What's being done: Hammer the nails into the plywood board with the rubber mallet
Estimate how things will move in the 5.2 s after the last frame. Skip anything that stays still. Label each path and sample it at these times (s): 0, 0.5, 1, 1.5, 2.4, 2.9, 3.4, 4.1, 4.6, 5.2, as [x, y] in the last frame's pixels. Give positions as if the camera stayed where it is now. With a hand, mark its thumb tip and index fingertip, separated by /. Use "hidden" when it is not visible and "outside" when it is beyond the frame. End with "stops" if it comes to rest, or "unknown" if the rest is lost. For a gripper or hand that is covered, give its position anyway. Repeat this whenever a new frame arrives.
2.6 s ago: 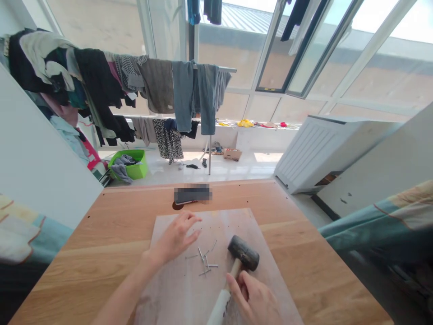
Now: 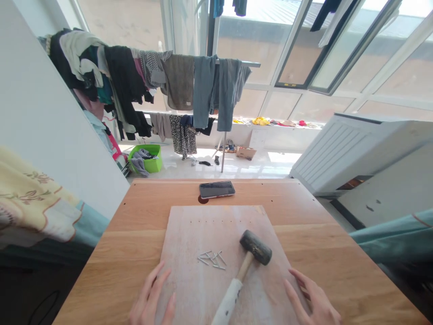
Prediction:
plywood board: [223, 266] [163, 266] [193, 262] [235, 269] [231, 264] stops
rubber mallet: [246, 264] [246, 264] [246, 264] [246, 264] [279, 263] [276, 263] [286, 264] [289, 249] [278, 245] [279, 248]
silver nail: hidden hidden hidden hidden hidden [236, 233] [254, 221] [256, 224] stops
left hand: [167, 294]/[169, 272] [85, 289]/[86, 274] [139, 289]/[137, 268] [177, 281]/[183, 267] [230, 270]/[236, 278] [244, 232]/[248, 229] [260, 223]/[263, 224] [261, 226]/[265, 221] stops
right hand: [286, 281]/[288, 272] [236, 282]/[230, 263] [257, 271]/[254, 261] [310, 286]/[308, 285] [278, 269]/[277, 274] [277, 267]/[268, 272] [289, 267]/[279, 261] [286, 249]/[279, 251] [279, 247]/[276, 232] [281, 250]/[276, 233]

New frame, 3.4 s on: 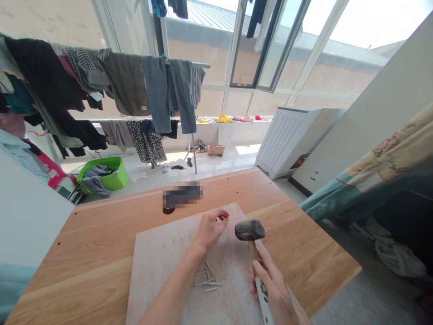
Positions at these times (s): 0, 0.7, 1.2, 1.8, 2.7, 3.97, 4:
rubber mallet: [255, 253] [255, 237] [246, 236] [247, 239] [250, 243] stops
left hand: [227, 220]/[230, 220] [229, 223]/[232, 216] [228, 223]/[232, 212] [228, 223]/[232, 214] [201, 270]/[208, 268] [218, 227]/[224, 224] [217, 227]/[223, 223]
right hand: [254, 257]/[247, 253] [248, 241]/[245, 244] [242, 241]/[241, 225] [244, 243]/[241, 227] [248, 248]/[243, 240] stops

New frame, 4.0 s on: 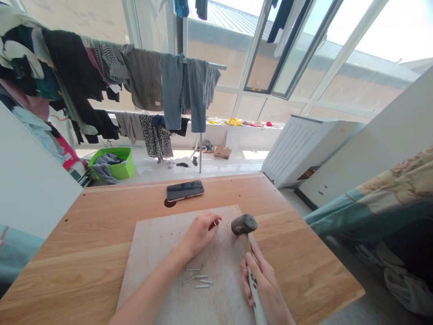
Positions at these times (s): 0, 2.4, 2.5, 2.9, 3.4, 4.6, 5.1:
rubber mallet: [248, 247] hidden hidden hidden [242, 257] [232, 256] [231, 255]
silver nail: [193, 269] [193, 269] [193, 269] [193, 269] [193, 269] [194, 268] [192, 235]
left hand: [216, 227]/[222, 223] [201, 229]/[206, 229] [202, 229]/[206, 229] [203, 228]/[207, 227] [204, 227]/[208, 226] [185, 276]/[186, 266] [185, 240]/[189, 243]

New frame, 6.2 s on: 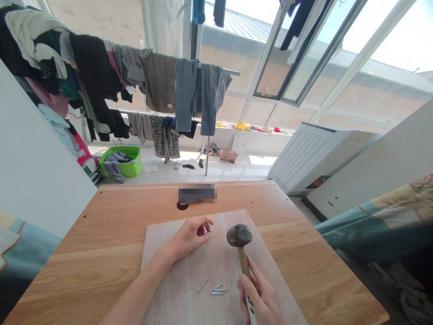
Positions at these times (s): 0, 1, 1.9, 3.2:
rubber mallet: [243, 258] [240, 266] [239, 267] [227, 255]
silver nail: [203, 285] [203, 285] [196, 240] [196, 233]
left hand: [205, 236]/[213, 228] [204, 248]/[204, 243] [189, 244]/[193, 249] [198, 236]/[204, 226]
right hand: [241, 270]/[240, 254] [242, 281]/[238, 263] [238, 283]/[239, 265] [225, 269]/[223, 249]

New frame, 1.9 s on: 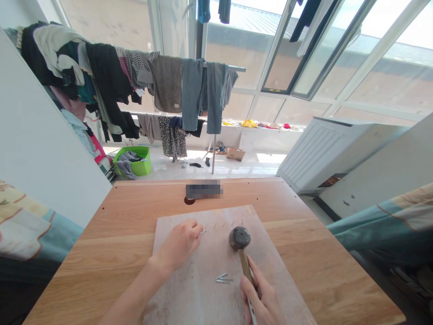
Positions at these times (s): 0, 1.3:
rubber mallet: [244, 259] [231, 246]
left hand: [195, 235]/[200, 240] [204, 228]/[210, 219]
right hand: [243, 273]/[244, 258] [229, 258]/[228, 241]

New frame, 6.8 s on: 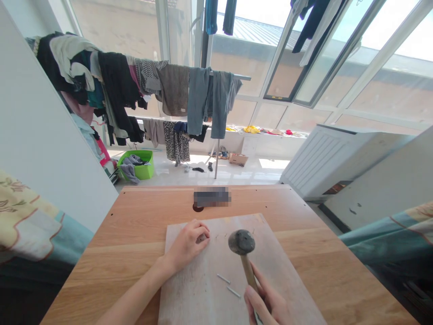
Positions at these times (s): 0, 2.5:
silver nail: [224, 279] [197, 235]

